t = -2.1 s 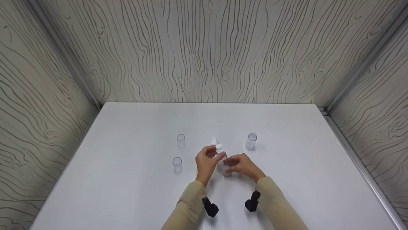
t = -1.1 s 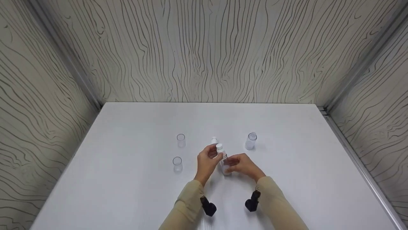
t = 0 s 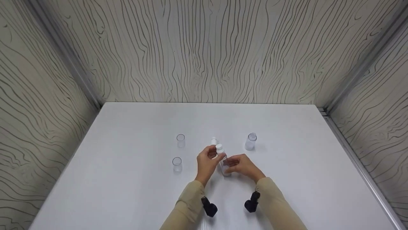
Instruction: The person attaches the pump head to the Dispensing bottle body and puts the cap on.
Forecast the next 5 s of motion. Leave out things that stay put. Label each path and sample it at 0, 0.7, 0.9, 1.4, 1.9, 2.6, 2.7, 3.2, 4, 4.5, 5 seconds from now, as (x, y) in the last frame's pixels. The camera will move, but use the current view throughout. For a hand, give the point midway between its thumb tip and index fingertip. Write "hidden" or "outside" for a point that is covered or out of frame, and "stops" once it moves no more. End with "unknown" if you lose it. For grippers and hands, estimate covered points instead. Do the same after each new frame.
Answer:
left hand: (227, 155) (226, 155) (226, 156) (226, 156) (226, 156) (225, 156) (224, 156) (220, 155) (201, 152) (187, 153) (185, 164)

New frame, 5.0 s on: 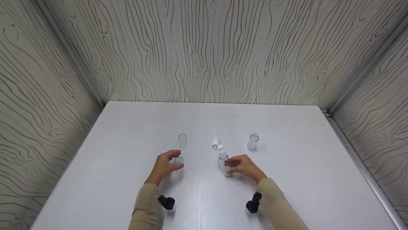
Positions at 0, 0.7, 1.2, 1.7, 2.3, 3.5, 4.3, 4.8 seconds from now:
clear plastic cap: (179, 163) (179, 163) (180, 163) (186, 160) (190, 153) (200, 143) (205, 142) (208, 143)
left hand: (187, 163) (186, 166) (186, 165) (192, 162) (197, 156) (206, 146) (211, 145) (213, 146)

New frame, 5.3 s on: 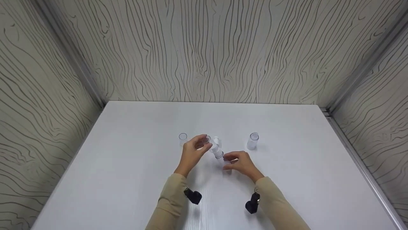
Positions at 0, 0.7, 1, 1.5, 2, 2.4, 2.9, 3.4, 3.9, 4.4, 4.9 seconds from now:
clear dispensing bottle body: (223, 162) (222, 162) (222, 162) (222, 162) (221, 162) (222, 163) (221, 162) (221, 161) (222, 160) (226, 158) (231, 155)
white pump head: (215, 149) (215, 149) (215, 149) (215, 149) (215, 149) (215, 150) (215, 149) (214, 146) (216, 146) (221, 145) (229, 141)
clear plastic cap: (210, 142) (213, 146) (214, 147) (215, 149) (215, 149) (215, 150) (215, 149) (214, 147) (216, 147) (221, 145) (229, 141)
left hand: (215, 145) (217, 149) (219, 150) (220, 152) (220, 152) (220, 154) (220, 152) (219, 150) (219, 152) (216, 160) (214, 163)
right hand: (228, 167) (227, 168) (227, 169) (227, 168) (226, 167) (226, 168) (225, 167) (224, 165) (226, 165) (230, 164) (235, 160)

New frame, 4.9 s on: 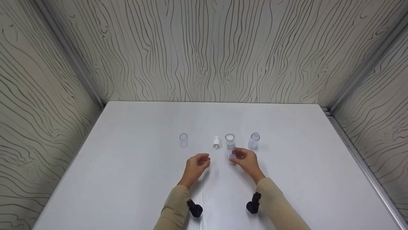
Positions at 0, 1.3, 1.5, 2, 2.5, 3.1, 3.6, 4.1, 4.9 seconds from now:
white pump head: (230, 141) (240, 142) stops
clear plastic cap: (230, 141) (240, 141) stops
left hand: (214, 164) (216, 167) (216, 167) (218, 165) (218, 163) (218, 158) (219, 152) (220, 148) (223, 149)
right hand: (236, 160) (242, 159) (243, 160) (242, 159) (245, 160) (256, 157) (261, 154) (259, 150) (258, 148)

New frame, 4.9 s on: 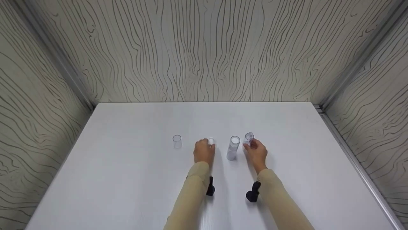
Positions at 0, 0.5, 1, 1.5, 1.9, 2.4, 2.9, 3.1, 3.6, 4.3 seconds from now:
clear dispensing bottle body: (248, 141) (248, 140) (249, 140) (248, 142) (248, 146) (243, 153) (236, 158) (230, 162) (219, 163) (210, 160)
white pump head: (211, 141) (210, 142) (208, 142) (200, 147) (197, 150) (193, 150) (191, 150) (191, 150) (190, 149) (189, 145)
left hand: (217, 150) (216, 150) (213, 149) (206, 153) (203, 156) (198, 155) (197, 155) (197, 155) (197, 155) (195, 152)
right hand: (253, 147) (253, 147) (253, 147) (252, 151) (251, 155) (247, 160) (240, 165) (234, 168) (224, 169) (215, 166)

